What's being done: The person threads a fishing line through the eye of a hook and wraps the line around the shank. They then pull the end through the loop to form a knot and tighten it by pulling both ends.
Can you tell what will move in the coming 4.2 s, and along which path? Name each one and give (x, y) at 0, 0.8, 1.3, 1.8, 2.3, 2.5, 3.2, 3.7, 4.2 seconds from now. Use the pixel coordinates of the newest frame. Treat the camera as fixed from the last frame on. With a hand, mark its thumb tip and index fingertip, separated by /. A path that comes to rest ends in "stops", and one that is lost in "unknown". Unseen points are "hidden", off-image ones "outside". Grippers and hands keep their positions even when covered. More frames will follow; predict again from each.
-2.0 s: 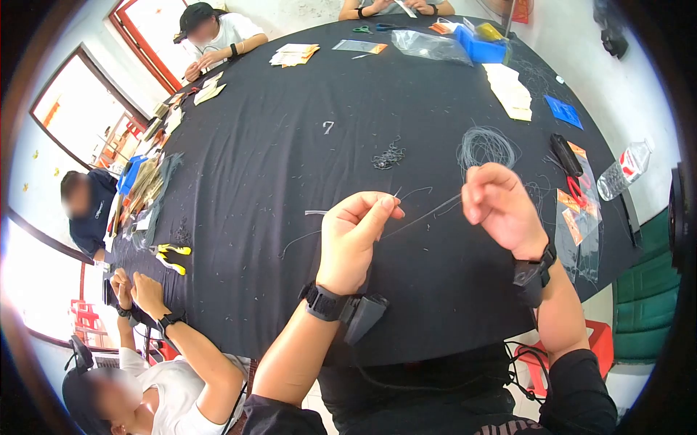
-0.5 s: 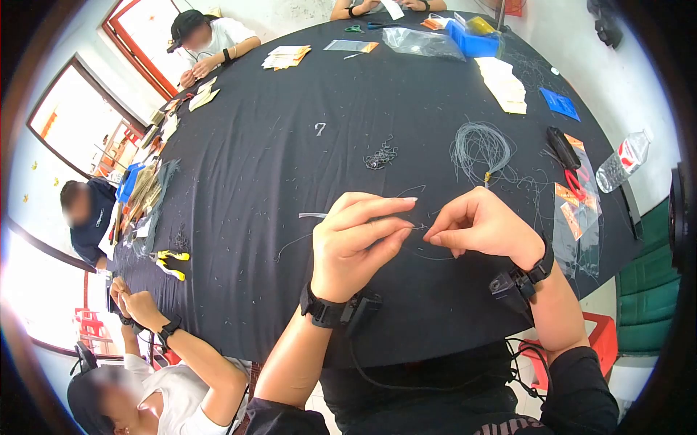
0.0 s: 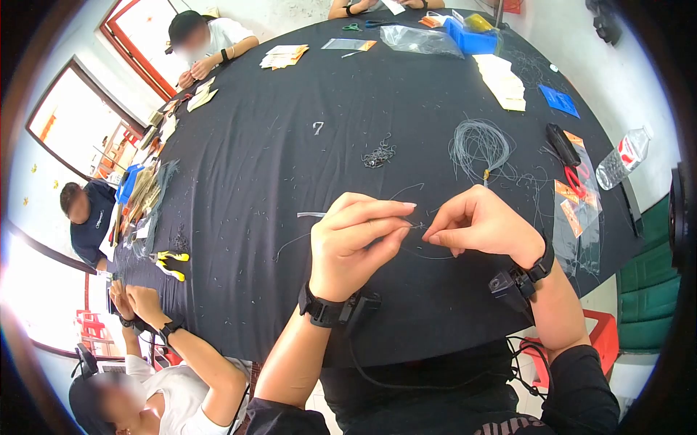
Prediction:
small metal fishing hook: (417, 226) (403, 215) (412, 226) (416, 230) (414, 227) (401, 212) (419, 233) (415, 224) (400, 207)
strand of thin fishing line: (433, 258) (426, 251) (429, 249) (432, 246) (427, 260) (414, 259) (435, 256) (428, 259) (410, 244)
left hand: (398, 228)/(402, 224) (390, 220)/(390, 213) (399, 232)/(398, 227) (402, 236)/(400, 232) (400, 231)/(402, 227) (390, 220)/(390, 215) (411, 238)/(409, 229) (401, 224)/(404, 222) (385, 210)/(387, 207)
right hand: (435, 241)/(430, 240) (434, 228)/(423, 222) (439, 219)/(432, 219) (445, 219)/(439, 219) (424, 230)/(420, 232) (417, 247)/(411, 245) (427, 221)/(414, 221) (431, 206)/(410, 209) (421, 218)/(408, 210)

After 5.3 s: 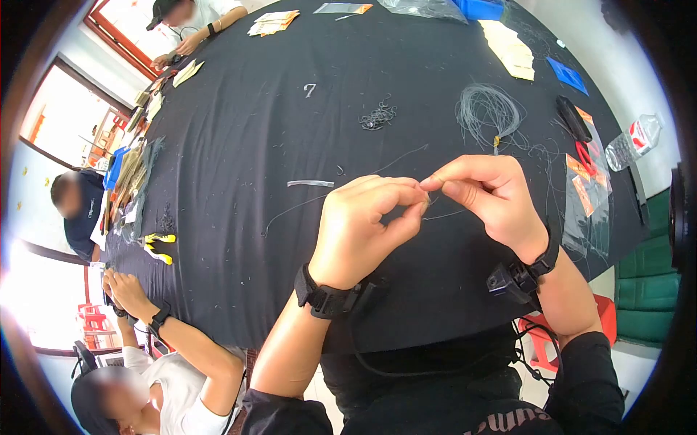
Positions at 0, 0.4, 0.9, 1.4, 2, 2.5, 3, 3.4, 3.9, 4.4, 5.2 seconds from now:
small metal fishing hook: (429, 200) (434, 202) (434, 203) (439, 208) (442, 207) (430, 191) stops
strand of thin fishing line: (446, 215) (446, 214) (444, 205) (447, 208) (452, 204) (444, 209) (435, 200) (430, 204) (432, 201) (438, 200) (449, 171)
left hand: (414, 206)/(417, 198) (418, 207)/(418, 202) (424, 206)/(423, 202) (432, 208)/(432, 206) (432, 206)/(432, 204) (417, 194)/(419, 191) (409, 188)/(411, 186) (409, 186)/(416, 189) (408, 189)/(413, 193) (415, 190)/(418, 194) (411, 190)/(412, 189)
right hand: (442, 187)/(428, 186) (436, 187)/(421, 179) (436, 193)/(428, 181) (438, 195)/(431, 180) (437, 193)/(439, 176) (435, 187)/(442, 185) (441, 181)/(451, 181) (437, 188)/(445, 184) (444, 184)/(454, 181) (446, 177)/(456, 173) (447, 187)/(448, 160)

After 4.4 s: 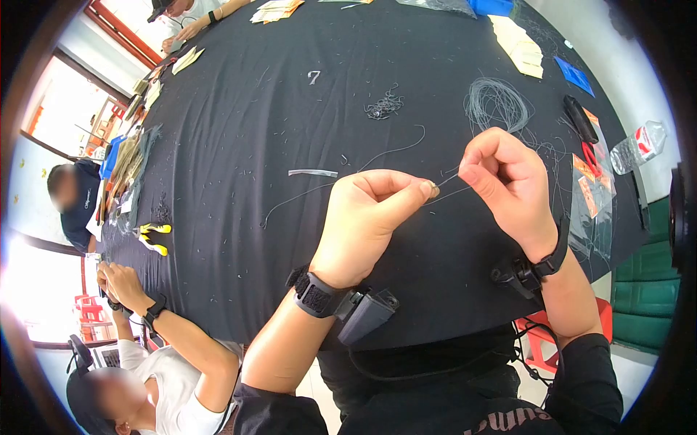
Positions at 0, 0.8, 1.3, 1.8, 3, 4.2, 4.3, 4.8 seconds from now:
strand of thin fishing line: (450, 194) (462, 164) (440, 165) (450, 172) (448, 177) (443, 193) (444, 196) (448, 202)
right hand: (459, 170)/(469, 167) (461, 181)/(463, 153) (461, 187)/(465, 177) (466, 189)/(471, 175) (460, 184)/(467, 178) (458, 186)/(461, 179) (462, 189)/(464, 181) (465, 184)/(467, 179)

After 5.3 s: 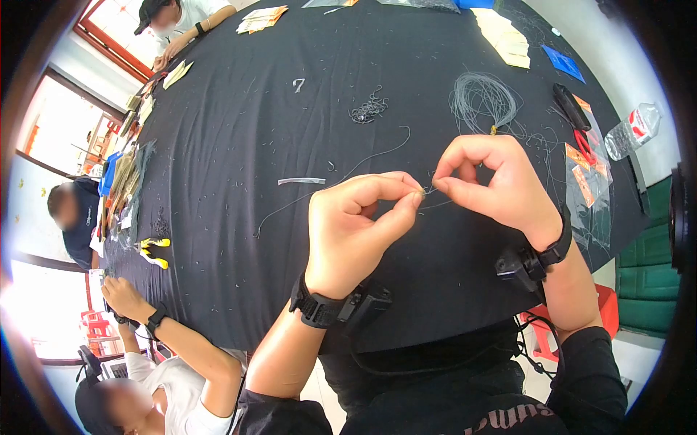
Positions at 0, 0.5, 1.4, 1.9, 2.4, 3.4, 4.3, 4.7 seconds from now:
small metal fishing hook: (426, 191) (408, 182) (418, 183) (407, 182) (434, 206) (419, 188) (408, 176) (413, 181)
strand of thin fishing line: (436, 206) (418, 219) (433, 217) (414, 215) (447, 217) (428, 235) (430, 215) (439, 216)
left hand: (408, 198)/(411, 194) (396, 190)/(392, 186) (401, 186)/(404, 184) (393, 185)/(393, 179) (416, 210)/(418, 204) (403, 197)/(401, 193) (394, 180)/(398, 179) (399, 184)/(401, 183)
right hand: (445, 185)/(448, 182) (420, 207)/(423, 205) (437, 184)/(437, 178) (421, 204)/(421, 199) (435, 179)/(436, 176) (418, 211)/(423, 208) (443, 183)/(445, 179) (443, 171)/(446, 169)

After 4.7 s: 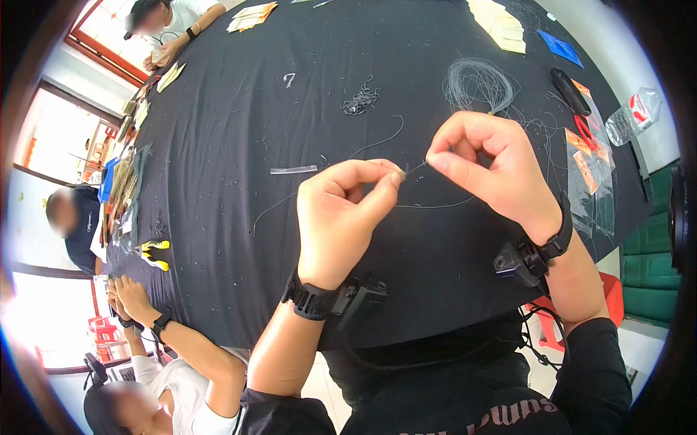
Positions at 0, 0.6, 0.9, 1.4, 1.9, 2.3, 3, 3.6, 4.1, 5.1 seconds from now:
strand of thin fishing line: (433, 207) (425, 206) (435, 208) (419, 199) (420, 197) (420, 197) (413, 196) (411, 194) (413, 195) (427, 209)
right hand: (436, 159)/(439, 157) (437, 178)/(438, 173) (440, 151)/(439, 143) (427, 185)/(427, 171) (428, 173)/(433, 166) (427, 172)/(432, 164) (424, 172)/(422, 173) (423, 179)/(425, 180) (427, 178)/(432, 176) (435, 145)/(413, 157)

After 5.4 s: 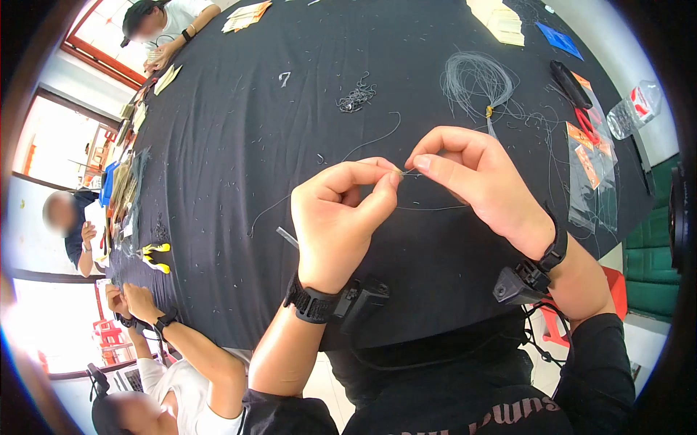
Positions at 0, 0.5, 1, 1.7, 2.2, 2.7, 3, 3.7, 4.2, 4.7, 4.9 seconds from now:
small metal fishing hook: (405, 173) (405, 174) (406, 173) (403, 173) (405, 175) (411, 182) (413, 184) (413, 185) (420, 193) (410, 184) (402, 173)
strand of thin fishing line: (429, 209) (428, 207) (426, 199) (412, 189) (413, 189) (416, 192) (418, 192) (419, 192) (427, 192) (435, 219) (422, 209)
left hand: (388, 181)/(388, 175) (389, 181)/(389, 175) (388, 178)/(389, 175) (386, 184)/(386, 176) (389, 186)/(388, 176) (393, 188)/(393, 184) (395, 190)/(394, 186) (397, 191)/(394, 187) (403, 196)/(404, 192) (393, 192)/(390, 187) (386, 186)/(380, 181)
right hand: (419, 160)/(412, 170) (418, 168)/(414, 174) (421, 165)/(418, 164) (429, 181)/(436, 172) (430, 182)/(438, 173) (434, 181)/(438, 174) (432, 179)/(436, 173) (433, 180)/(437, 174) (436, 182)/(440, 178) (414, 189)/(413, 192) (408, 192)/(411, 192)

